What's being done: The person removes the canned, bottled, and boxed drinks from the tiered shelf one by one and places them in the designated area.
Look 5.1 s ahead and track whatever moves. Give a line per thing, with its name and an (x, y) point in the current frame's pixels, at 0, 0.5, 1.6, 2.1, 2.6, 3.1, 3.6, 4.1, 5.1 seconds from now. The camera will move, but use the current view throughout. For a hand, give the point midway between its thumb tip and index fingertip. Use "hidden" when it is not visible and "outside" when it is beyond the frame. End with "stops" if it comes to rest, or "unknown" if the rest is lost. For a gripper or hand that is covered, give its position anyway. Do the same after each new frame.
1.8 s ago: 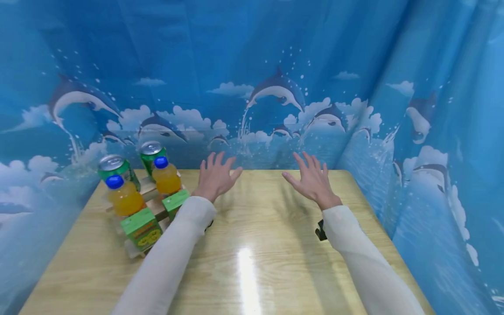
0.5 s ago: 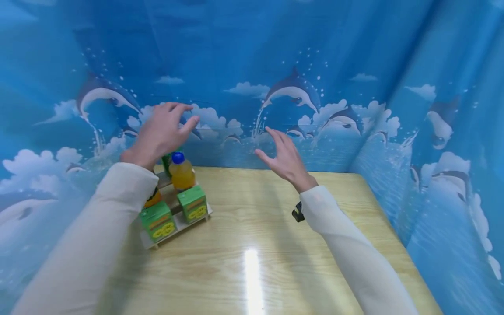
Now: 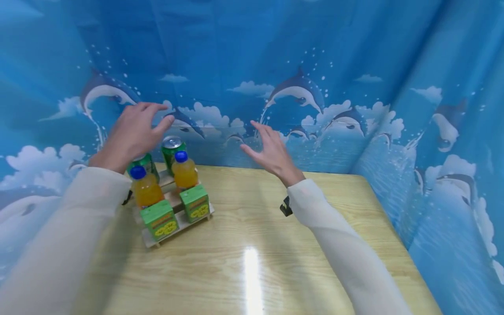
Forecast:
left hand: (168, 110) (144, 115) (117, 136) (110, 149) (109, 161) (115, 176) (123, 191) (135, 205) (144, 212)
right hand: (245, 133) (233, 128) (209, 122) (199, 124) (192, 126) (188, 129) (178, 134) (174, 139) (170, 143)

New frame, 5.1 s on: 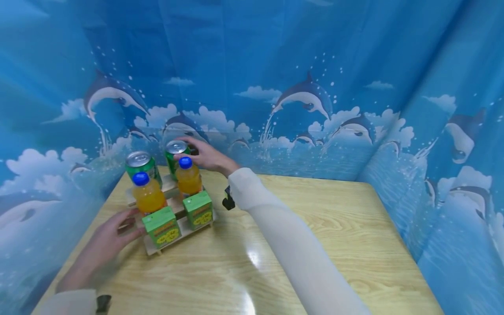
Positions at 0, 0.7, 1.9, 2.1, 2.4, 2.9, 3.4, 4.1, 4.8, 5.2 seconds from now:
green soda can: (177, 157) (181, 154) (214, 145) (223, 147) (233, 149) (252, 154) (270, 157) (290, 167) (308, 177) (316, 184)
right hand: (174, 148) (177, 146) (212, 132) (220, 135) (232, 135) (251, 140) (271, 143) (294, 154) (312, 164) (321, 171)

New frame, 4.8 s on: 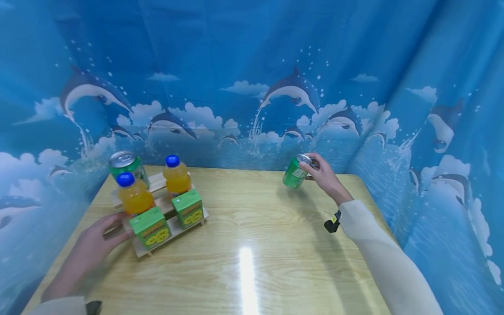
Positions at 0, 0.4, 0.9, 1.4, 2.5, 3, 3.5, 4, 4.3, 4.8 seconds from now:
green soda can: (298, 171) (307, 178) (311, 187) (311, 191) stops
right hand: (301, 158) (310, 165) (315, 173) (315, 179) (315, 175) (308, 171) (299, 164) (291, 161) (286, 160) (276, 160)

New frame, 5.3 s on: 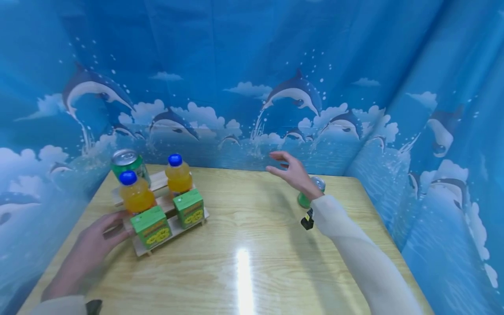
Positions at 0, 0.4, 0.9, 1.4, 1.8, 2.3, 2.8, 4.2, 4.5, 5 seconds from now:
right hand: (267, 160) (263, 159) (256, 156) (248, 155) (242, 152) (231, 149) (224, 145) (188, 135) (180, 134) (162, 139)

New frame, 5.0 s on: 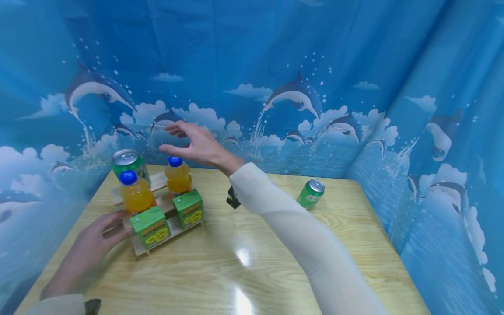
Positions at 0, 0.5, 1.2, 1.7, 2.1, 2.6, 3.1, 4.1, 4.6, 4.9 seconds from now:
green soda can: (130, 167) (130, 167) (130, 167) (130, 167) (130, 167) (129, 166) (130, 167) (130, 167) (133, 161) (136, 157)
right hand: (163, 139) (145, 142) (129, 149) (123, 153) (120, 155) (121, 162) (120, 162) (123, 164) (126, 159) (128, 151)

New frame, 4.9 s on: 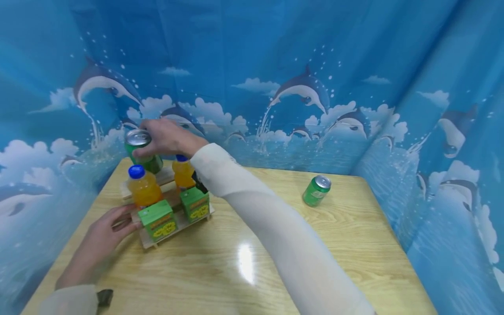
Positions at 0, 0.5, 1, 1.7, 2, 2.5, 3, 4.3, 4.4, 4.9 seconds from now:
green soda can: (143, 151) (150, 142) (170, 133) (197, 134) (204, 137) (217, 140) (234, 144) (264, 156) (267, 157) (275, 162)
right hand: (136, 146) (143, 133) (165, 122) (192, 124) (199, 127) (213, 131) (230, 136) (263, 148) (265, 149) (274, 154)

